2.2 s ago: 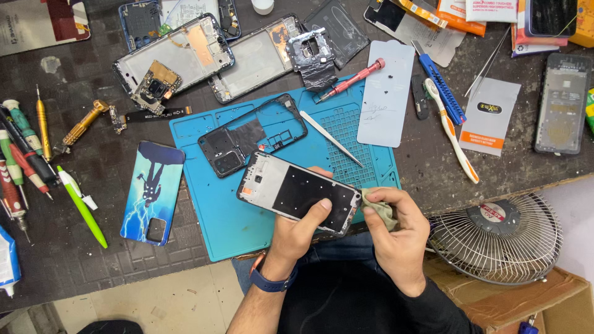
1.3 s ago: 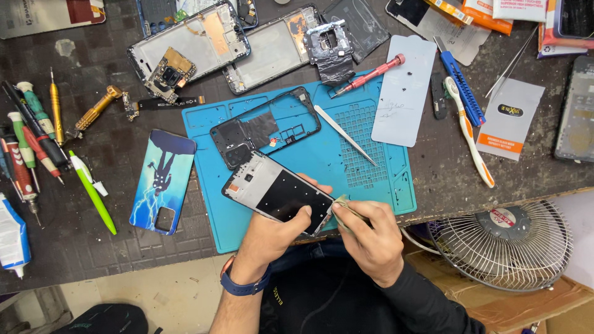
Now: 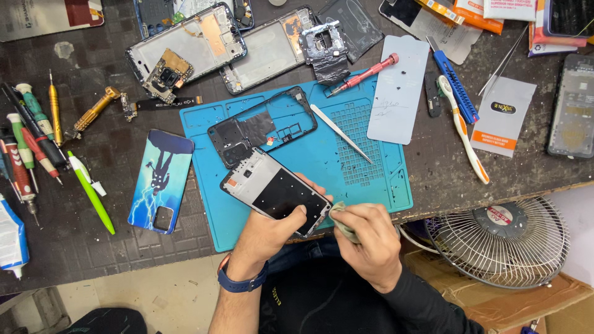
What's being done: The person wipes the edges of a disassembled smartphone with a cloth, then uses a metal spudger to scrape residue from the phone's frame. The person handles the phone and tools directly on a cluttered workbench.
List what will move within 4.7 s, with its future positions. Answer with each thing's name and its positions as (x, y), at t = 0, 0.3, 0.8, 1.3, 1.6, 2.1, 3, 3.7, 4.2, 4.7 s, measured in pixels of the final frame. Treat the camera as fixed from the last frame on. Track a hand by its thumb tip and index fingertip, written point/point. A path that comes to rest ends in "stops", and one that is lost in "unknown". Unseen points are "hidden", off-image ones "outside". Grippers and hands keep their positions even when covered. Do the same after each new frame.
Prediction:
small olive-green cloth: (343, 222) (341, 217) (335, 218) (339, 219) (340, 220) (351, 227) (341, 225) (352, 230) (342, 221) (339, 224)

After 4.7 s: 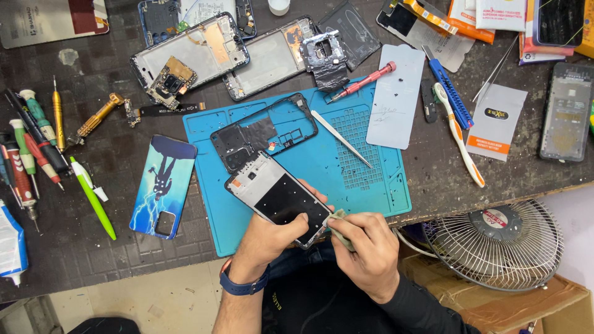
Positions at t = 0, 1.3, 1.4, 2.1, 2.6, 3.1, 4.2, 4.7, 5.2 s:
small olive-green cloth: (340, 229) (357, 226) (356, 227) (354, 232) (348, 226) (338, 219) (339, 223) (335, 226) (335, 227)
left hand: (307, 216)/(314, 194) (306, 216)/(312, 194) (308, 215)/(313, 194) (306, 207)/(303, 187) stops
right hand: (334, 228)/(333, 216) (343, 223)/(353, 206) (343, 223)/(350, 211) (342, 224)/(344, 215) (333, 219)/(341, 211) (329, 220)/(330, 210) (331, 222)/(331, 212) stops

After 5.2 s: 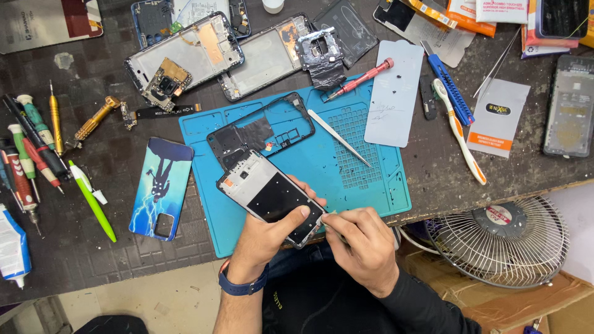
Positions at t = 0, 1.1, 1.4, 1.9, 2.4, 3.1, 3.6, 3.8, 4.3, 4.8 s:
disassembled smartphone with battery: (272, 199) (275, 206) (282, 210) (277, 196) (279, 196) stops
small olive-green cloth: (332, 225) (327, 262) (340, 264) (360, 242) (329, 221) (329, 224) (353, 225) (339, 224) (340, 225) (333, 230)
left hand: (307, 210)/(303, 188) (274, 236)/(303, 190) (287, 227)/(290, 204) (276, 187)/(294, 174) (287, 190)/(301, 177) stops
right hand: (327, 226)/(327, 215) (302, 257)/(313, 231) (338, 239)/(324, 228) (365, 221)/(359, 200) (326, 225)/(329, 214) (325, 230)/(326, 220) (340, 225)/(352, 216) (335, 231)/(335, 221) (339, 232)/(335, 222) (332, 238)/(327, 231)

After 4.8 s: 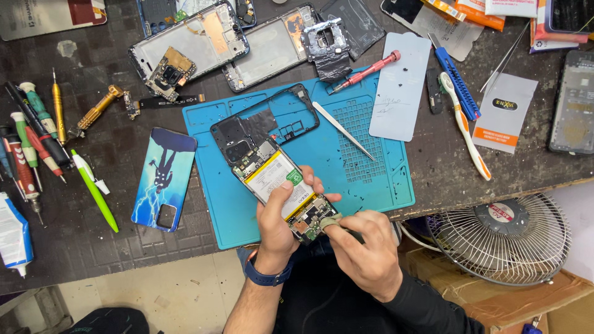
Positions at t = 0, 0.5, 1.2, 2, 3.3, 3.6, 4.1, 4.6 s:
small olive-green cloth: (334, 225) (329, 219) (367, 217) (341, 213) (338, 215) (338, 216) (337, 214) (347, 215)
right hand: (333, 233)/(329, 226) (330, 230)/(326, 221) (370, 219)/(374, 210) (340, 219)/(331, 212) (338, 223)/(332, 214) (337, 222)/(333, 214) (338, 219)/(331, 210) (345, 218)/(345, 210)

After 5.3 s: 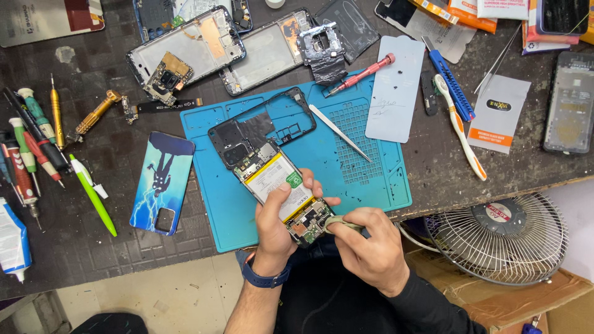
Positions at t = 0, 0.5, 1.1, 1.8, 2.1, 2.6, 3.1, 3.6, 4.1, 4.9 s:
disassembled smartphone with battery: (284, 194) (283, 195) (285, 194) (286, 196) (298, 198) (322, 224) (315, 214) (343, 224) (352, 224) (330, 230)
small olive-green cloth: (340, 223) (339, 223) (336, 222) (371, 220) (404, 192) (429, 176) stops
long silver metal spudger (tweezers): (340, 134) (340, 134) (340, 134) (340, 134) (340, 134) (340, 134) (340, 137) (439, 190) (458, 232) (439, 223)
left hand: (287, 186)/(300, 172) (287, 186)/(300, 172) (286, 186)/(301, 173) (285, 186)/(303, 174) (296, 191)/(321, 179) (334, 225)/(348, 194) (331, 212)/(329, 183) (360, 223)/(344, 188) (367, 225)/(368, 203) (332, 260)/(328, 199)
right hand: (337, 231)/(332, 223) (338, 228)/(333, 219) (337, 229)/(332, 219) (364, 212)/(370, 203) (398, 187)/(403, 179) (393, 181)/(399, 160) (353, 155)/(352, 134) (400, 196)/(410, 188) (414, 239)/(421, 224) (394, 239)/(398, 221)

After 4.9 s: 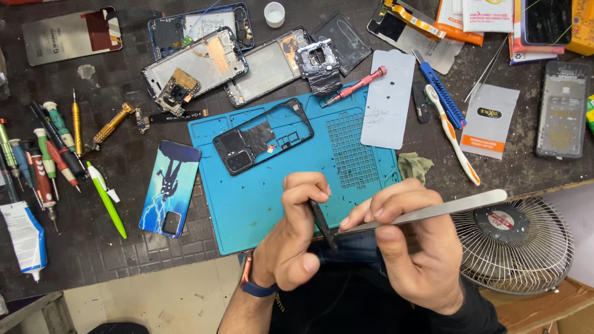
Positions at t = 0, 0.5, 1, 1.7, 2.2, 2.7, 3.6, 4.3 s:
disassembled smartphone with battery: (322, 223) (316, 221) (323, 220) (321, 212) (319, 207) (322, 208) stops
long silver metal spudger (tweezers): (422, 213) (427, 244) (413, 240) (356, 250) (354, 293) (359, 301) (432, 177) (433, 219)
left hand: (324, 250)/(321, 195) (318, 239)/(320, 217) (324, 237)/(328, 218) (324, 230)/(327, 212) (320, 229)/(326, 210) (324, 233)/(330, 213) (324, 227)/(328, 205) (324, 222)/(326, 198)
right hand: (380, 228)/(384, 212) (375, 237)/(382, 224) (357, 234)/(364, 221) (332, 242)/(328, 225) (336, 240)/(336, 237) (338, 236)/(336, 240) (384, 182)/(373, 174) (367, 224)/(375, 204)

